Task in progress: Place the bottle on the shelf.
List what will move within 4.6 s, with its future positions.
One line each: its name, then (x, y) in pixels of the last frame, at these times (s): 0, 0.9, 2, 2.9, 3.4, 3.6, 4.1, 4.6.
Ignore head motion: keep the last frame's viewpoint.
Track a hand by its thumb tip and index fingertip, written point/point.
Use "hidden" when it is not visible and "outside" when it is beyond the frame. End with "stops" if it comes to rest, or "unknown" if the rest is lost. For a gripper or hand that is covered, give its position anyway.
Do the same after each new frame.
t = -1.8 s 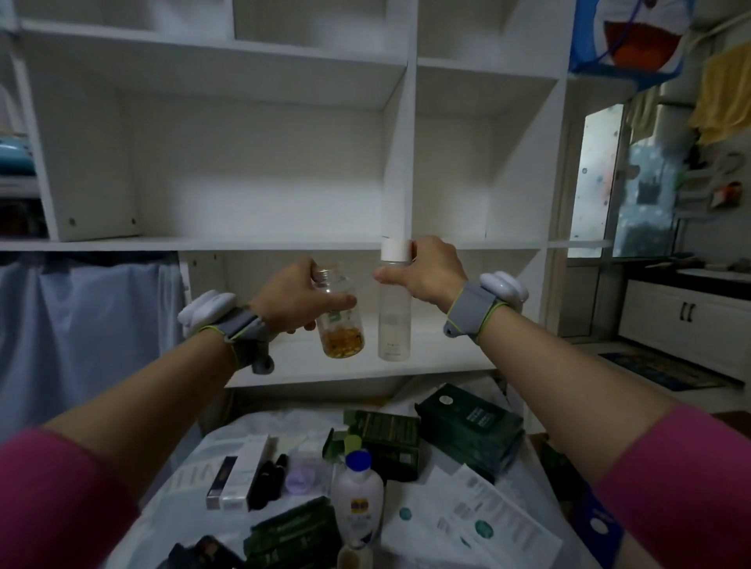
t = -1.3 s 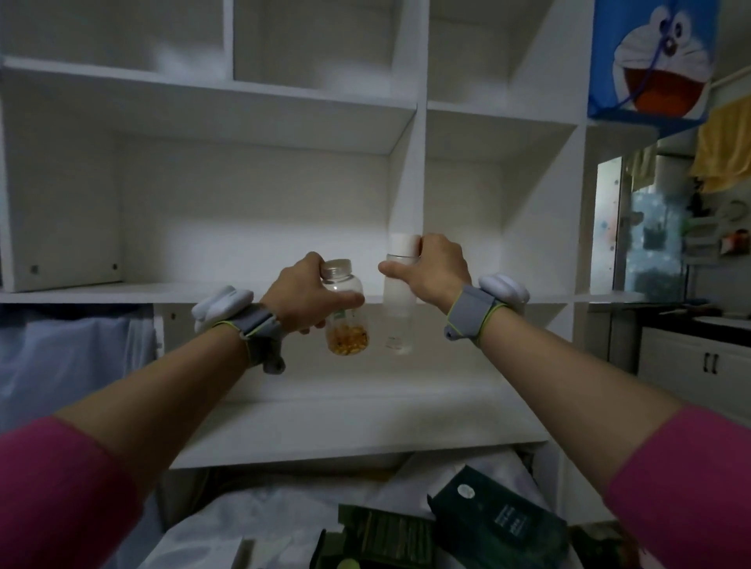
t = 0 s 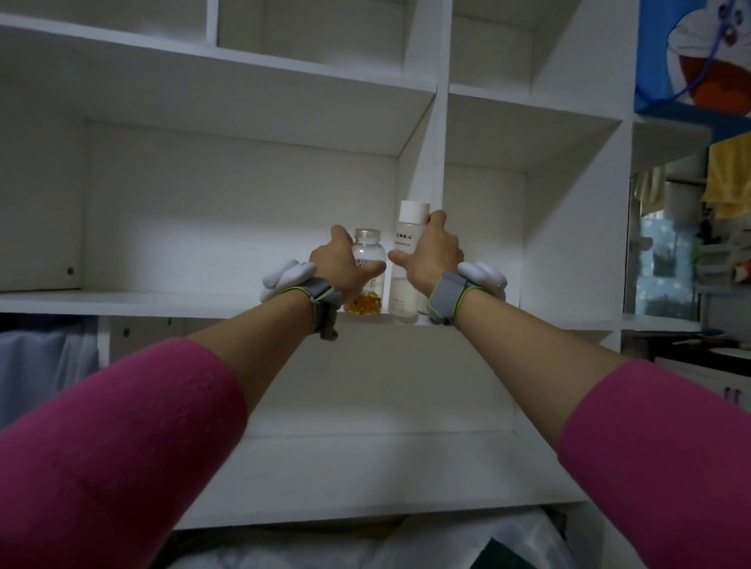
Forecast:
left hand: (386, 263)/(354, 247) (365, 294)/(343, 278) (363, 298)/(341, 288) (398, 371)/(363, 356) outside/(349, 545) outside outside outside
right hand: (392, 250)/(425, 228) (400, 295)/(412, 263) (399, 300)/(422, 281) (431, 365)/(467, 378) outside/(446, 556) outside outside outside

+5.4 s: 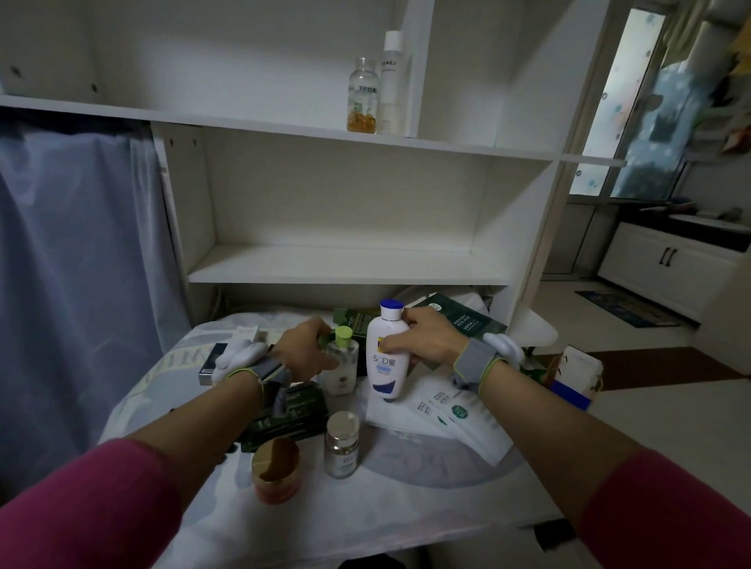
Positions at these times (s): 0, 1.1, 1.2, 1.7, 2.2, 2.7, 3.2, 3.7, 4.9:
clear bottle with green cap: (340, 363) (325, 303) (320, 289) (300, 191) (300, 101) (292, 77) (291, 85) stops
white lotion bottle with blue cap: (387, 351) (385, 300) (381, 289) (365, 203) (353, 110) (340, 76) (329, 83) stops
left hand: (337, 361)/(328, 334) (332, 288)/(323, 284) (329, 275)/(317, 275) (308, 171)/(303, 171) (305, 81)/(298, 88) (296, 56)/(292, 55) (294, 63)/(288, 67) (293, 88)/(280, 79) (284, 109)/(278, 95)
right hand: (379, 347)/(384, 335) (378, 293)/(387, 287) (374, 280)/(385, 277) (359, 194)/(365, 190) (347, 100)/(359, 94) (332, 67)/(346, 60) (319, 70)/(333, 58) (331, 109)/(341, 90) (336, 113)/(348, 99)

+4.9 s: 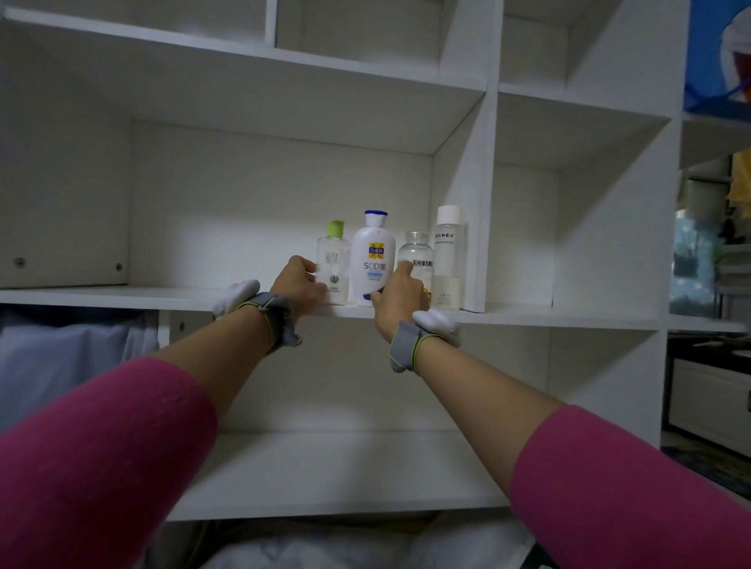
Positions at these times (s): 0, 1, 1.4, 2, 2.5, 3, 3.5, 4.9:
left hand: (323, 286)/(316, 271) (302, 291)/(303, 273) (326, 296)/(320, 279) (358, 387)/(345, 363) outside outside outside outside
right hand: (385, 289)/(399, 274) (405, 289)/(418, 288) (423, 298)/(434, 303) (454, 370)/(472, 391) outside outside outside outside

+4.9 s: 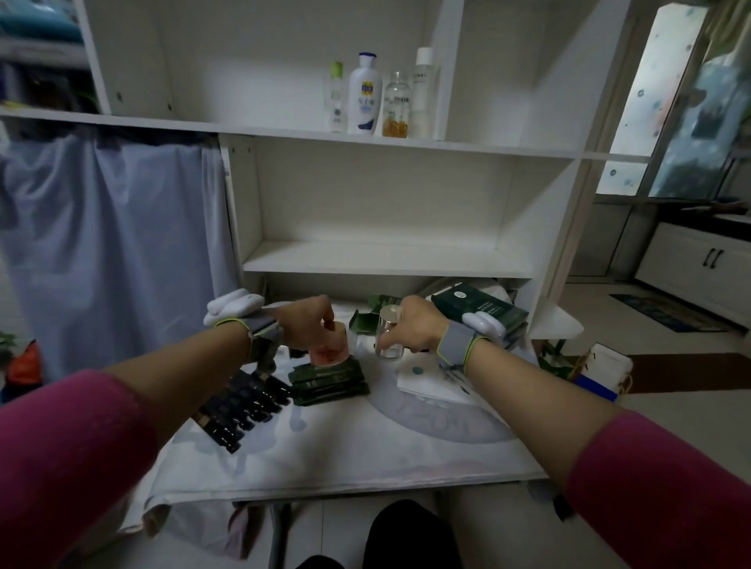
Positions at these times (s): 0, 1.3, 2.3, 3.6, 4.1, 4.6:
pink jar with gold lid: (329, 345) (317, 186) (285, 113) stops
small glass jar with silver lid: (390, 332) (371, 180) (321, 106) (308, 108) stops
left hand: (346, 336)/(331, 322) (331, 167)/(316, 169) (293, 100)/(276, 92) (284, 108)/(274, 98) (282, 118)/(277, 97) (283, 122)/(268, 88)
right hand: (376, 345)/(395, 336) (354, 177)/(373, 176) (307, 104)/(334, 85) (305, 117)/(319, 92) (308, 122)/(321, 100) (316, 123)/(319, 107)

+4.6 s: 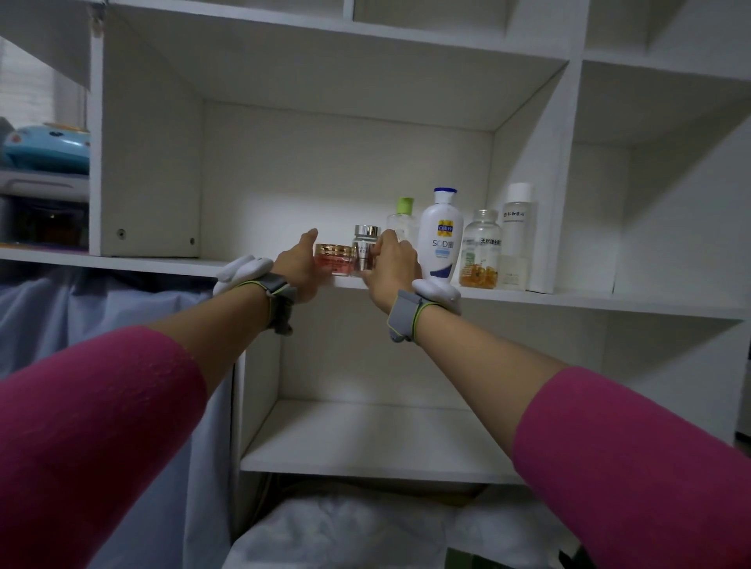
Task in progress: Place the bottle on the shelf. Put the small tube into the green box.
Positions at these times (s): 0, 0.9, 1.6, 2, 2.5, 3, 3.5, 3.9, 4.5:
open green carton: (475, 561) (475, 561) (475, 561) (475, 561) (475, 561) (475, 561) (475, 561) outside outside
left hand: (328, 268)/(313, 226) (365, 276)/(346, 260) (459, 329)/(430, 313) (523, 430)/(489, 424) (561, 556)/(527, 558) outside outside outside outside
right hand: (373, 269)/(379, 249) (432, 275)/(438, 279) (510, 318)/(528, 336) (576, 424)/(629, 467) (621, 567)/outside outside outside/(516, 565) outside/(504, 562) outside

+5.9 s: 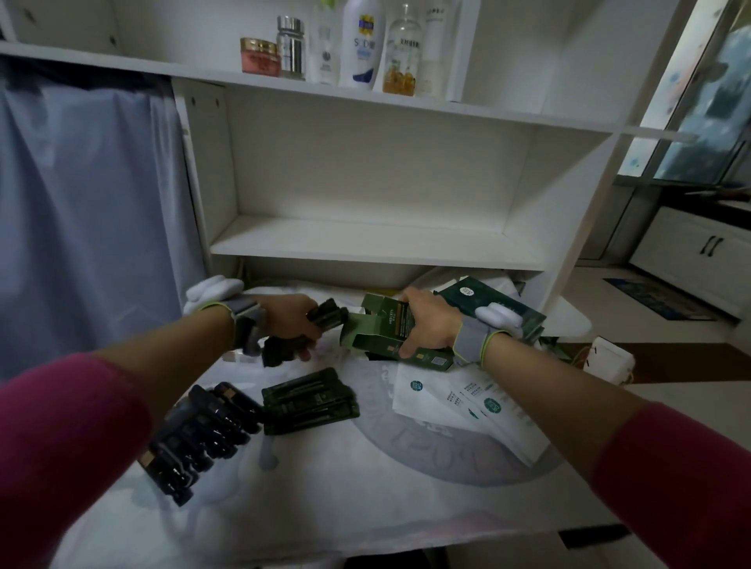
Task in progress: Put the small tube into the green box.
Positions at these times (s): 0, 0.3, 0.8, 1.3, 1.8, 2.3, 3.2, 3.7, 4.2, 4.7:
open green carton: (401, 332) (393, 329) (396, 326) (397, 328) (400, 335) (394, 337) (390, 330) (392, 323) (383, 332) (386, 326)
bunch of dark green sachet tubes: (307, 327) (319, 328) (342, 326) (354, 325) hidden hidden hidden hidden hidden hidden
bunch of dark green sachet tubes: (305, 392) (305, 392) (305, 392) (305, 392) (305, 392) (309, 390) (311, 377) (304, 330) (339, 329) (349, 326)
left hand: (318, 334)/(316, 338) (341, 329)/(337, 331) (350, 335)/(351, 325) (353, 318)/(358, 317) (317, 403)/(303, 375) (315, 409)/(303, 387) (304, 387)/(299, 382) (312, 336)/(310, 342) (351, 333)/(357, 325) (344, 321)/(349, 323)
right hand: (397, 357)/(400, 305) (392, 357)/(387, 298) (393, 357)/(388, 298) (393, 358)/(391, 300) (397, 360)/(397, 306) (393, 362)/(393, 309) (389, 355)/(392, 301) (395, 348)/(401, 295) (379, 363)/(375, 301) (387, 357)/(388, 299)

